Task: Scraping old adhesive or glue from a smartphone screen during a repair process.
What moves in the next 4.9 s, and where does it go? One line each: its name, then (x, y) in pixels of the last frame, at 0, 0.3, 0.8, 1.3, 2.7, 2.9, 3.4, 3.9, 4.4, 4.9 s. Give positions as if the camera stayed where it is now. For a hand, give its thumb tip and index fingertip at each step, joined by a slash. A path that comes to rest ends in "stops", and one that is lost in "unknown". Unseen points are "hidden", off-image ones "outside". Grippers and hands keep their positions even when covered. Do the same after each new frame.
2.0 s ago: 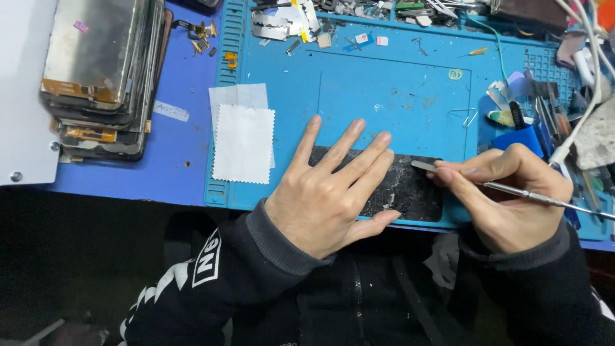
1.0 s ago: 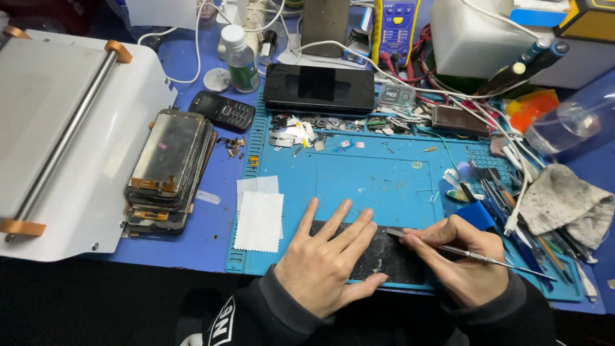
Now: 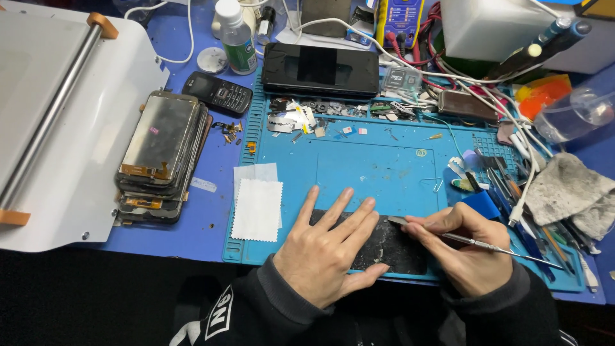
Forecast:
silver metal scraper knife: (476, 243) (476, 242) (480, 243) (470, 240) (464, 242) (466, 242) (465, 241) (463, 237) (474, 239) (480, 236)
right hand: (417, 233)/(429, 233) (417, 230)/(432, 233) (418, 228)/(440, 237) (416, 225)/(438, 235) (412, 224)/(438, 234) (417, 227)/(441, 239) (416, 226)/(440, 238) (413, 224)/(437, 234) stops

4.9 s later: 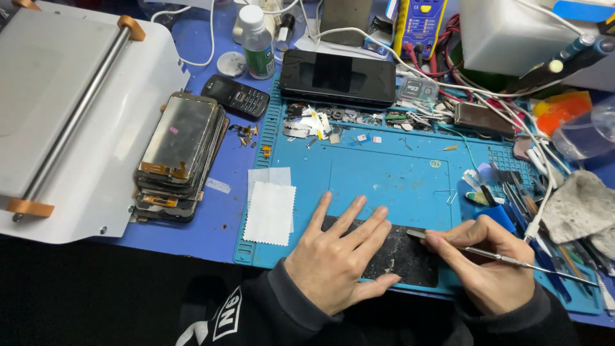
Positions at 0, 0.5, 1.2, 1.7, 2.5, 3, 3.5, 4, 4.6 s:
silver metal scraper knife: (500, 258) (492, 256) (499, 259) (484, 252) (480, 251) (484, 254) (493, 260) (488, 257) (487, 258)

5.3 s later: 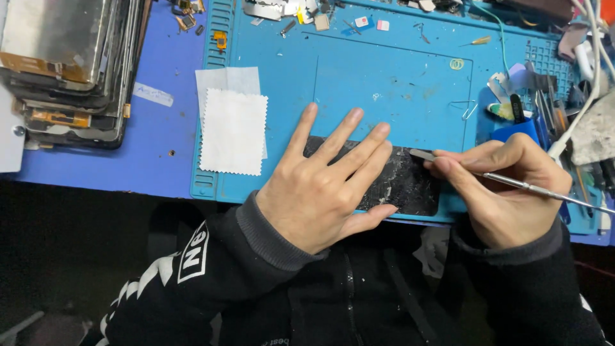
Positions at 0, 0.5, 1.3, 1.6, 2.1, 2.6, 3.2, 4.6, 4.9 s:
silver metal scraper knife: (514, 183) (504, 176) stops

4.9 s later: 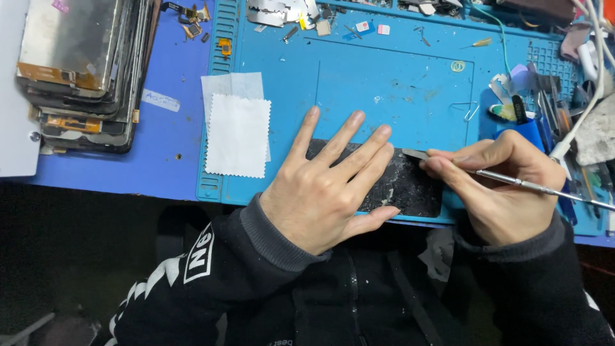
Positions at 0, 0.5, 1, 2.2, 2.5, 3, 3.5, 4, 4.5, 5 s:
silver metal scraper knife: (510, 180) (511, 175) (516, 174) (510, 171) (506, 174) (508, 173) (513, 177) (524, 178) (521, 182) (516, 180)
right hand: (444, 159)/(475, 174) (443, 158)/(473, 170) (449, 159)/(477, 168) (449, 159)/(474, 170) (447, 157)/(474, 171) (447, 154)/(473, 167) (449, 160)/(473, 173) (447, 163)/(463, 171) (447, 166)/(460, 172) (445, 165)/(458, 169)

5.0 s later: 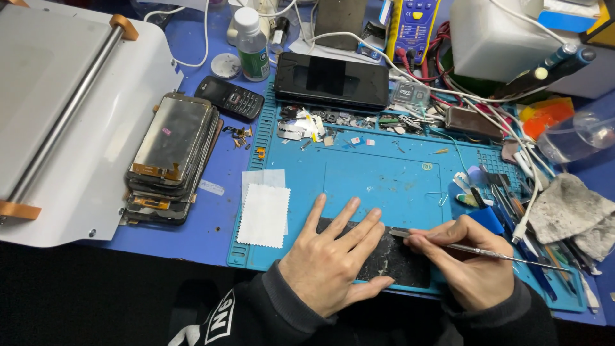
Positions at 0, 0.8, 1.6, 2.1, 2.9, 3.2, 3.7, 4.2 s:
silver metal scraper knife: (479, 252) (482, 253) (464, 251) (467, 249) (460, 247) (458, 246) (459, 248) (463, 246)

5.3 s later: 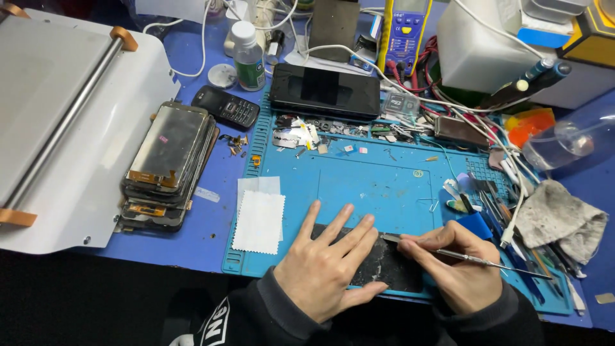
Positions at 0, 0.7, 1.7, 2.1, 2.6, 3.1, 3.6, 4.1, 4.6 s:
silver metal scraper knife: (466, 258) (468, 260) (468, 245) (453, 245) (449, 247) (447, 245) (447, 248) (451, 250) (444, 254)
right hand: (411, 248)/(421, 248) (411, 247)/(423, 249) (425, 240)/(440, 234) (419, 234)/(439, 239) (414, 236)/(434, 241) (413, 234)/(433, 238) (414, 239)/(432, 246) (412, 238)/(433, 247) (409, 239)/(428, 246)

